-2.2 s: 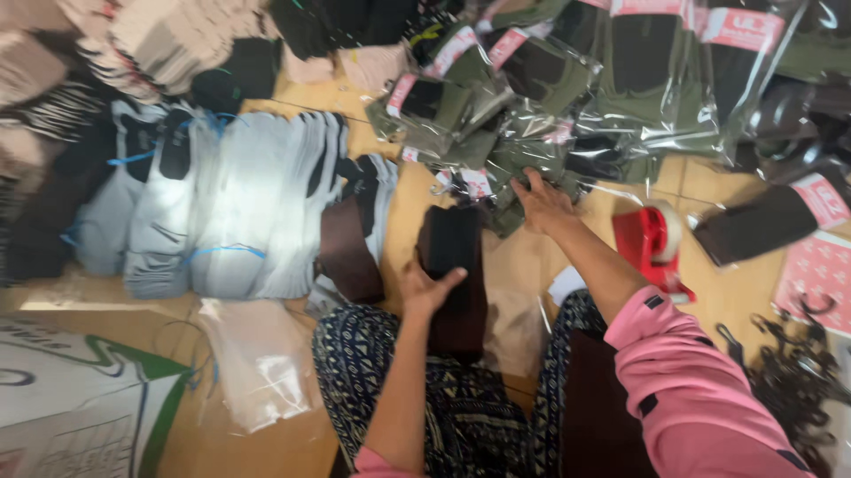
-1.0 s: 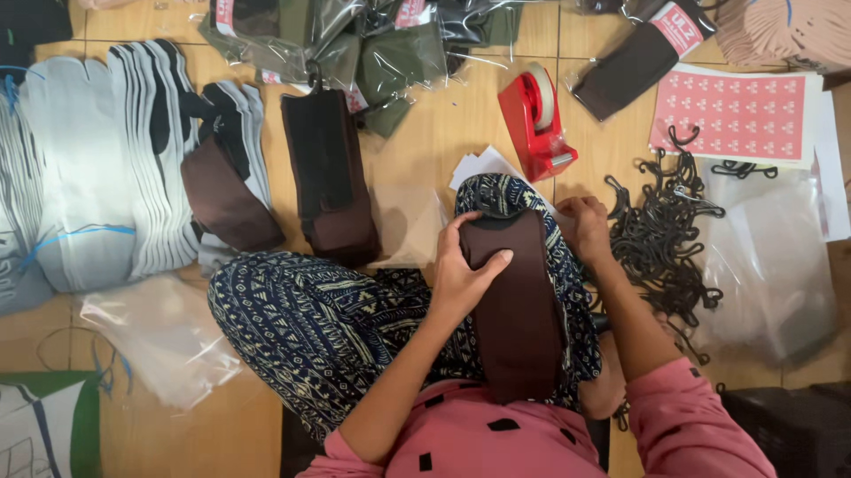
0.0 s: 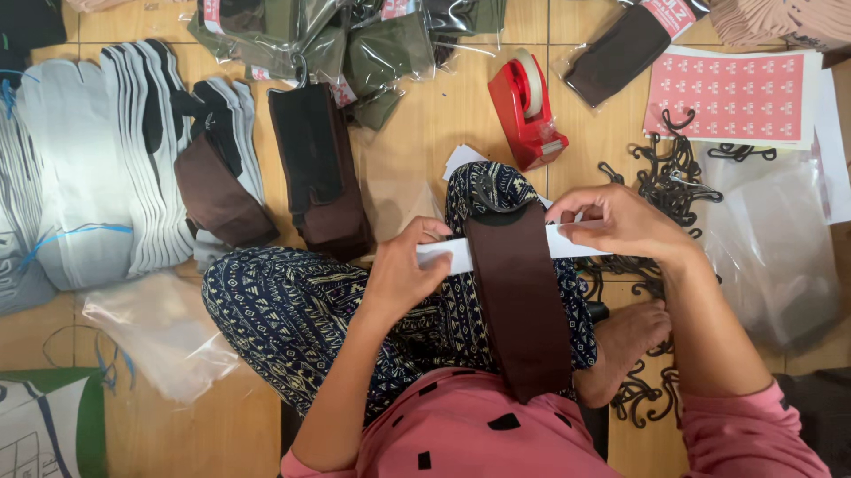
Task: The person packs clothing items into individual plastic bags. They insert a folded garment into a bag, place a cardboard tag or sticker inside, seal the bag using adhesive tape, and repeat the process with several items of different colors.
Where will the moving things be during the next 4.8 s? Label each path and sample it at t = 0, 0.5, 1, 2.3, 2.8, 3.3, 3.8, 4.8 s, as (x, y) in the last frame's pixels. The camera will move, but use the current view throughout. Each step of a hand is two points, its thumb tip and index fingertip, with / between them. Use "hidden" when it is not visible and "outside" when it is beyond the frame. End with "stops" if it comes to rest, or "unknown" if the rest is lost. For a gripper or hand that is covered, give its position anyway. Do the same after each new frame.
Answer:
brown and black sock pair: (519, 301) (519, 298) (522, 288) (517, 298) (569, 230) (560, 261) (556, 265) (561, 252)
pink and white paper label: (512, 247) (511, 247) (512, 240) (505, 243) (565, 197) (555, 247) (545, 246) (552, 223)
clear plastic bag: hidden hidden hidden (402, 214) (396, 188) (395, 179) (388, 170) (356, 157)
left hand: (450, 258)/(448, 228) (495, 225)/(485, 236) (494, 226)/(481, 235) (423, 202)/(386, 181) (402, 218)/(407, 215) (432, 210)/(413, 169) (457, 220)/(424, 160) (454, 206)/(386, 127)
right hand: (563, 235)/(550, 224) (532, 239)/(521, 237) (543, 143)/(556, 134) (490, 265)/(520, 233) (601, 203)/(597, 182) (573, 249)/(579, 186) (558, 243)/(582, 158) (566, 222)/(629, 135)

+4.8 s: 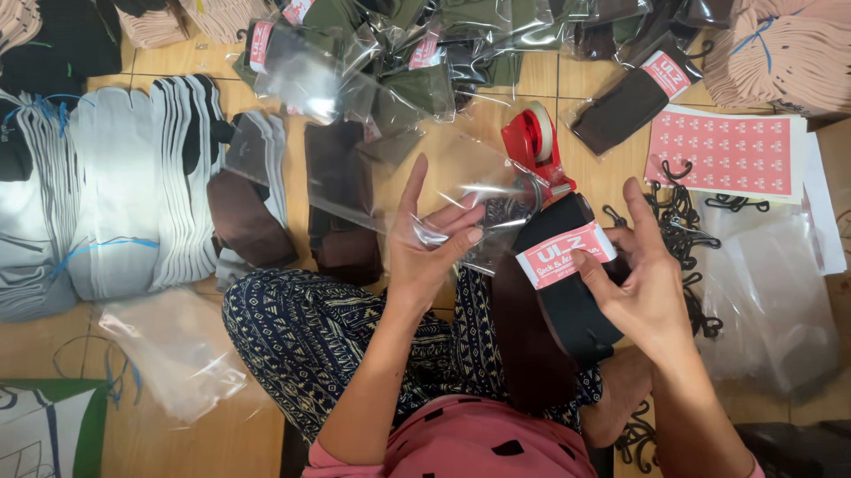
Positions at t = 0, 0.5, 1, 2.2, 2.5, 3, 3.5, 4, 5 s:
brown and black sock pair: (574, 280) (568, 298) (570, 300) (547, 294) (544, 293) (513, 276) (498, 240) (457, 223) (585, 293)
pink and white paper label: (565, 255) (559, 269) (558, 279) (529, 266) (526, 267) (496, 241) (474, 201) (421, 184) (572, 294)
clear plastic bag: (392, 186) (416, 186) (416, 203) (439, 186) (440, 180) (461, 174) (460, 193) (447, 213) (574, 279)
left hand: (479, 234)/(419, 162) (480, 242)/(436, 189) (452, 229)/(435, 194) (471, 228)/(448, 182) (482, 241)/(460, 183) (478, 226)/(480, 211) (524, 251)/(509, 235) (512, 272)/(498, 255) (524, 259)/(511, 225)
right hand: (579, 254)/(636, 179) (575, 268)/(604, 206) (572, 275)/(585, 212) (536, 263)/(550, 204) (536, 260)/(552, 202) (522, 292)/(538, 305) (526, 261)/(556, 216) (550, 296)/(545, 245) (542, 250)/(545, 238)

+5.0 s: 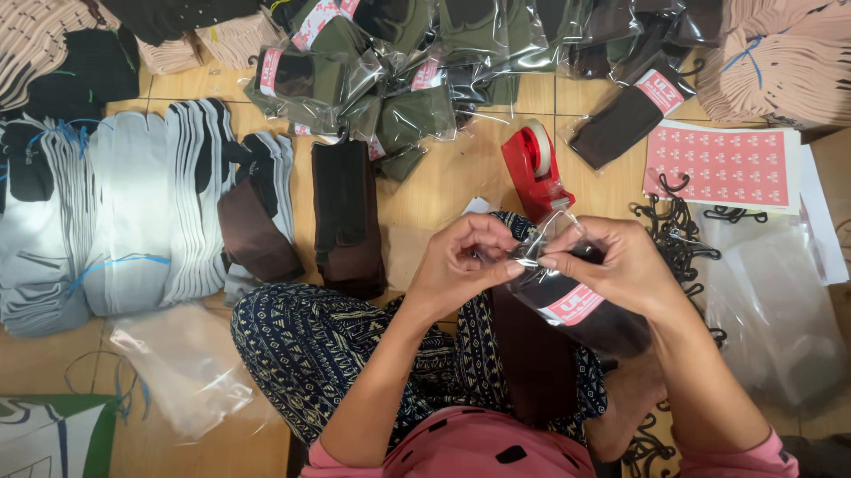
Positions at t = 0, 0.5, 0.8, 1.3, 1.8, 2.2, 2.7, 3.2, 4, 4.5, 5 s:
brown and black sock pair: (585, 303) (572, 310) (566, 308) (552, 315) (569, 316) (528, 245) (547, 219) (519, 185) (520, 220) (521, 228) (528, 232)
pink and white paper label: (573, 304) (567, 316) (567, 312) (563, 332) (570, 327) (477, 242) (469, 267) (503, 137) (503, 193) (516, 200) (523, 203)
clear plastic bag: (574, 289) (565, 301) (559, 298) (549, 307) (563, 308) (518, 242) (553, 215) (519, 191) (521, 228) (524, 237) (528, 234)
left hand: (525, 270)/(512, 237) (505, 285)/(495, 273) (525, 283)/(512, 266) (519, 293)/(501, 283) (529, 293)/(517, 284) (397, 243)/(392, 233) (395, 247)/(402, 230) (505, 255)/(507, 239) (498, 274)/(492, 284) (506, 264)/(499, 272) (522, 241)/(526, 249)
right hand: (543, 261)/(546, 249) (534, 276)/(534, 263) (538, 272)/(538, 260) (534, 292)/(544, 277) (536, 283)/(544, 263) (650, 205)/(633, 188) (601, 215)/(616, 172) (594, 255)/(605, 239) (562, 208)/(559, 218) (517, 279)/(528, 273) (541, 281)/(536, 220)

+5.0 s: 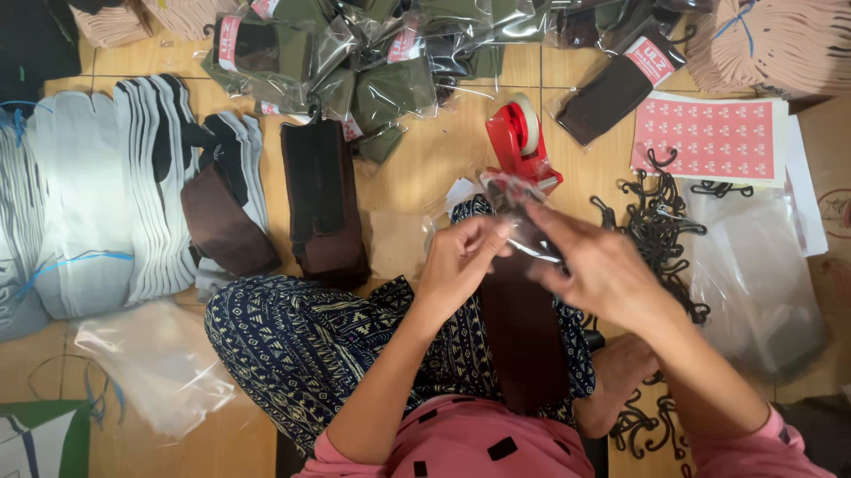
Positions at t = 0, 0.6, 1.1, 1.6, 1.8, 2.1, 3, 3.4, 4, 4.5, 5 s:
brown and black sock pair: (519, 226) (645, 51) stops
brown and black sock pair: (523, 329) (511, 313) (514, 314) (517, 317) (515, 313) (518, 318) (519, 313) (517, 312) (519, 313) (555, 303) (566, 291)
pink and white paper label: (509, 185) hidden hidden hidden hidden hidden (692, 16) stops
pink and white paper label: hidden hidden (547, 226) (557, 248) (511, 256) (508, 265) (513, 259) (511, 261) (509, 258) (542, 247) (554, 273)
clear plastic bag: (519, 228) (641, 54) stops
clear plastic bag: hidden hidden hidden hidden hidden hidden hidden hidden hidden (405, 202) (429, 199)
left hand: (510, 230)/(514, 237) (490, 250)/(476, 229) (481, 247)/(478, 224) (479, 250)/(489, 224) (458, 256)/(461, 231) (490, 261)/(492, 249) (497, 244)/(487, 252) (494, 244)/(487, 253) (487, 210)/(496, 197) (420, 225)/(416, 210) (452, 248)/(427, 187)
right hand: (530, 269)/(524, 205) (542, 240)/(547, 228) (561, 227)/(559, 220) (552, 246)/(543, 239) (554, 249)/(541, 244) (541, 261)/(533, 251) (538, 169)/(542, 171) (554, 207)/(553, 206) (537, 258)/(534, 251) (552, 249)/(558, 236) (570, 271)/(584, 208)

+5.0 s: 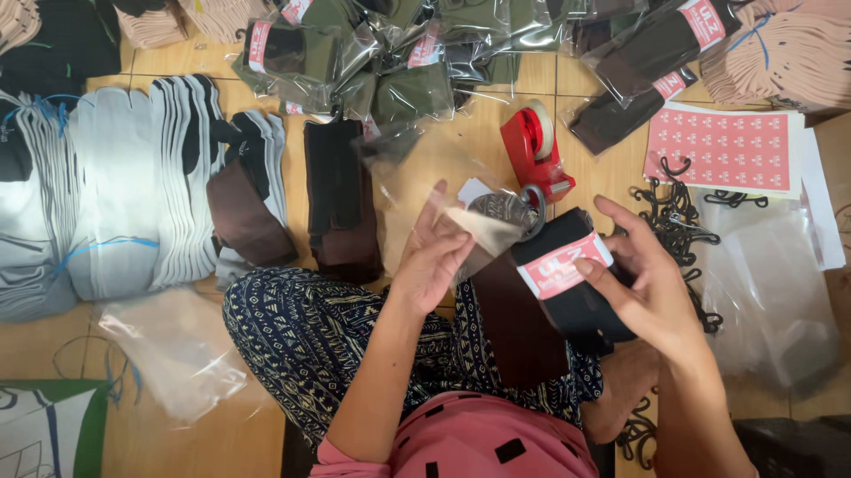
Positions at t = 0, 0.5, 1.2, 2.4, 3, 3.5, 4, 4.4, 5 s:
brown and black sock pair: (577, 279) (568, 296) (493, 232) (587, 321) (567, 309) (532, 187) (536, 233) (502, 211) (506, 203)
pink and white paper label: (565, 266) (555, 282) (460, 191) (561, 303) (545, 299) (478, 211) (511, 303) (490, 185) (498, 173)
clear plastic bag: (445, 193) (491, 212) (451, 195) (576, 310) (560, 302) (518, 193) (532, 236) (503, 219) (508, 213)
left hand: (466, 240)/(444, 182) (504, 254)/(472, 186) (496, 224)/(481, 212) (522, 266)/(509, 245) (509, 270)/(505, 255) (401, 238)/(406, 230) (509, 156)/(509, 119) (487, 260)/(478, 255) (473, 260)/(466, 275)
right hand: (581, 264)/(596, 203) (570, 281)/(596, 201) (528, 271)/(549, 247) (532, 264)/(532, 256) (513, 261)/(511, 249) (578, 249)/(572, 182) (616, 165)/(595, 145) (546, 260)/(558, 253) (553, 173)/(557, 173)

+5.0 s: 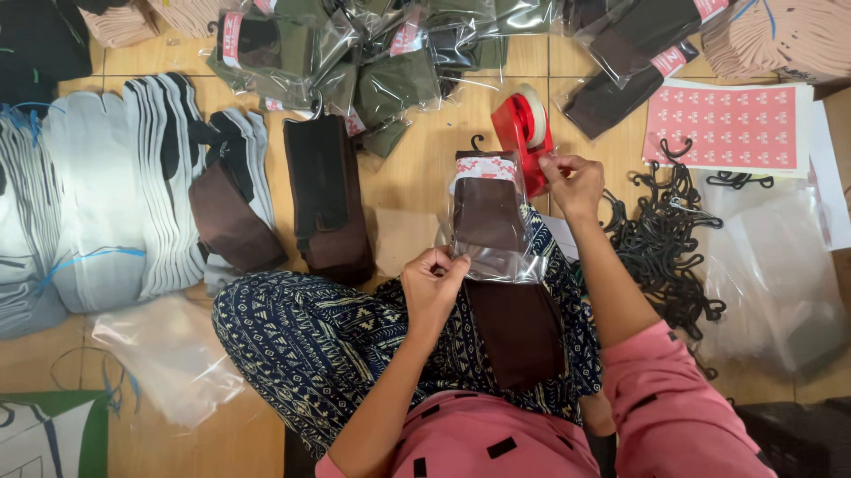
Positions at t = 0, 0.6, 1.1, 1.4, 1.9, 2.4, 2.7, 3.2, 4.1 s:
brown and black sock pair: (488, 210) (512, 212) (536, 217) (636, 41) stops
brown and black sock pair: (516, 328) (516, 328) (516, 328) (512, 306) (514, 305) (518, 308) stops
pink and white paper label: (485, 169) (514, 171) (578, 116) (622, 80) (703, 11) stops
pink and white paper label: hidden hidden hidden hidden (562, 234) (568, 246) (515, 254) stops
clear plastic bag: (492, 219) (516, 225) (537, 219) (633, 44) stops
left hand: (463, 260)/(457, 275) (488, 259)/(477, 270) (497, 232)/(499, 210) (473, 248)/(457, 228) (484, 235)/(485, 222) (480, 237)/(494, 218) (464, 256)/(474, 238) (504, 238)/(505, 245) (506, 242)/(505, 243)
right hand: (546, 162)/(551, 162) (511, 260)/(523, 258) (542, 227)/(536, 203) (663, 157)/(645, 144) (556, 220)/(555, 215) (547, 237)/(541, 228) (554, 244)/(549, 229) (528, 245)/(520, 243) (559, 203)/(561, 202)

